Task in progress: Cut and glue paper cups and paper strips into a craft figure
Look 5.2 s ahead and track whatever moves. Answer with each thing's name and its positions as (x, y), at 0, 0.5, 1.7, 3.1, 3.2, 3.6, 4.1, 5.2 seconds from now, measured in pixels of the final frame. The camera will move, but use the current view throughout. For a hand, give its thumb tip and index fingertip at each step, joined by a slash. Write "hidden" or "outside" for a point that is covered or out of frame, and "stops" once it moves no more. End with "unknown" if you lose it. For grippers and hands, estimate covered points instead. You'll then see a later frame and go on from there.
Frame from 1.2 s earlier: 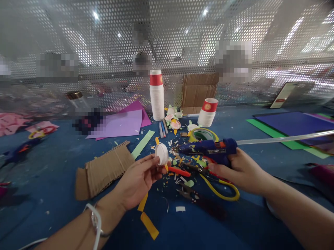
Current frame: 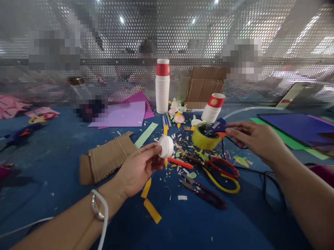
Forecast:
blue hot glue gun: (220, 128) (227, 131) stops
white paper cup base with yellow strips: (165, 147) (164, 145) (165, 146) (170, 151) (170, 150) (170, 151) (172, 154) (175, 159)
red pen: (181, 163) (181, 163) (181, 163) (173, 170) stops
left hand: (163, 146)/(164, 146) (161, 146)/(162, 147) (160, 146)/(160, 148) (167, 150)/(167, 153) (167, 150)/(167, 152) (167, 151)/(169, 151) (170, 153)/(172, 155) (175, 159)/(176, 159)
right hand: (225, 130)/(226, 129) (191, 159)/(188, 159) (181, 152)/(179, 154) (189, 177)/(189, 179) (189, 175)/(188, 178) (196, 171)/(194, 173) (195, 174)/(194, 172) (191, 168)/(190, 167)

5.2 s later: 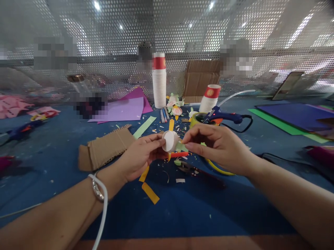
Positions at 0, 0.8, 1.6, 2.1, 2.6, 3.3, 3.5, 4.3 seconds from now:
white paper cup base with yellow strips: (170, 141) (172, 147) (172, 149) (166, 138) stops
small light green paper piece: (181, 146) (180, 145) (181, 147) (177, 135) stops
left hand: (170, 140)/(171, 141) (172, 142)/(173, 148) (173, 144)/(177, 147) (165, 136)/(167, 139) (162, 134)/(163, 136) stops
right hand: (184, 144)/(184, 145) (185, 144)/(183, 145) (182, 148)/(185, 149) (186, 139)/(187, 141) (180, 159)/(180, 159) (184, 159)/(181, 160) (184, 161)/(180, 162) (182, 162)/(177, 163)

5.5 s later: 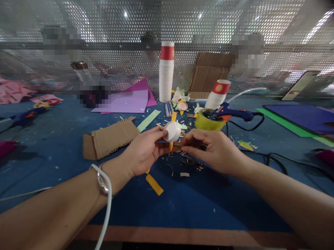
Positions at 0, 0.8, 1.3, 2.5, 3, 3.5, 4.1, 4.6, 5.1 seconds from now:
blue hot glue gun: (231, 112) (231, 112) (231, 112) (231, 112) (231, 112) (231, 112) (231, 112) (228, 112) (265, 72)
white paper cup base with yellow strips: (172, 132) (176, 134) (177, 135) (177, 135) (174, 137) (177, 150) (170, 133) (175, 141) (171, 135)
small light green paper piece: (183, 127) (186, 130) (187, 131) (189, 135) (187, 137) hidden hidden hidden hidden
small light green paper piece: (179, 147) (183, 142) (184, 143) (184, 146) (180, 149) hidden hidden hidden hidden
left hand: (169, 131)/(172, 132) (172, 133)/(175, 135) (173, 132)/(175, 136) (174, 131)/(176, 135) (174, 132)/(177, 133) (185, 136)/(182, 127) (176, 137)/(173, 129) (180, 145)/(173, 139) (177, 141)/(167, 134)
right hand: (184, 148)/(182, 149) (189, 142)/(188, 144) (189, 142)/(190, 143) (189, 141)/(186, 133) (197, 131)/(192, 127) (182, 142)/(181, 135) (225, 106)/(225, 106) (229, 110)/(231, 116) (269, 81)/(276, 84)

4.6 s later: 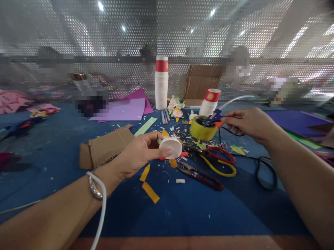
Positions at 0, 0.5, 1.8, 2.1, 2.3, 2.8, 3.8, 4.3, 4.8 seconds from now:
blue hot glue gun: (220, 119) (248, 84) (209, 124) (207, 127) (208, 126) (209, 127) hidden (214, 125) (213, 125)
white paper cup base with yellow strips: (170, 148) (166, 143) (162, 141) (162, 141) (162, 141) (162, 141) (160, 142) (159, 138) (159, 134)
left hand: (175, 152)/(169, 146) (172, 149)/(163, 142) (163, 144)/(161, 139) (163, 146)/(160, 140) (163, 146)/(161, 139) (164, 146)/(160, 140) (161, 144)/(160, 140) (162, 141)/(158, 137) (161, 136)/(155, 132)
right hand: (221, 117)/(223, 123) (251, 92)/(257, 95) (202, 140)/(208, 145) (202, 142)/(213, 151) (203, 141)/(214, 151) (204, 140)/(217, 149) unknown

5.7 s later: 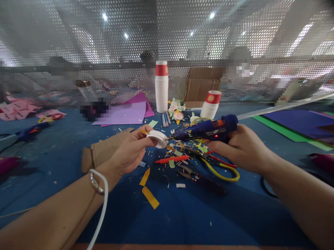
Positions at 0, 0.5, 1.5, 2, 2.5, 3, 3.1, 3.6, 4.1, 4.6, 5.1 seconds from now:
blue hot glue gun: (210, 129) (210, 129) (219, 119) (229, 112) (219, 119) (219, 123) stops
white paper cup base with yellow strips: (157, 139) (157, 139) (159, 140) (158, 141) (159, 140) (158, 139) (157, 140) (156, 139) (156, 139) (162, 159) (165, 164)
small light green paper piece: (172, 164) (172, 164) (172, 164) (172, 164) (172, 164) (172, 164) (171, 166) (178, 159) (178, 162) (177, 154) (182, 151)
left hand: (161, 140)/(154, 137) (161, 141)/(154, 138) (160, 142)/(155, 137) (160, 143)/(155, 138) (158, 143)/(157, 139) (155, 140)/(156, 136) (156, 140)/(156, 136) (155, 140)/(156, 136) (155, 139)/(155, 136) (165, 159)/(165, 152) (168, 168)/(171, 149)

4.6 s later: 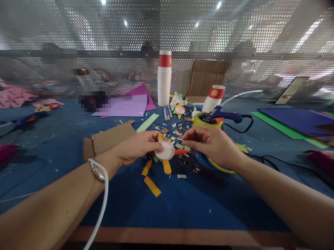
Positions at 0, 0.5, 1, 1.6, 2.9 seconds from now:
white paper cup base with yellow strips: (164, 150) (167, 155) stops
dark-handled thread snips: (201, 170) (201, 170) (201, 170) (201, 170) (197, 149)
small light green paper piece: (180, 145) (186, 143) (180, 140) (172, 136) (169, 132)
left hand: (167, 150)/(167, 144) (170, 159)/(173, 141) (188, 151)/(182, 137) (175, 136)/(171, 133) (167, 135)/(165, 132)
right hand: (183, 143)/(184, 143) (184, 142)/(185, 143) (182, 144)/(181, 143) (187, 150)/(193, 151) (183, 151)/(194, 155)

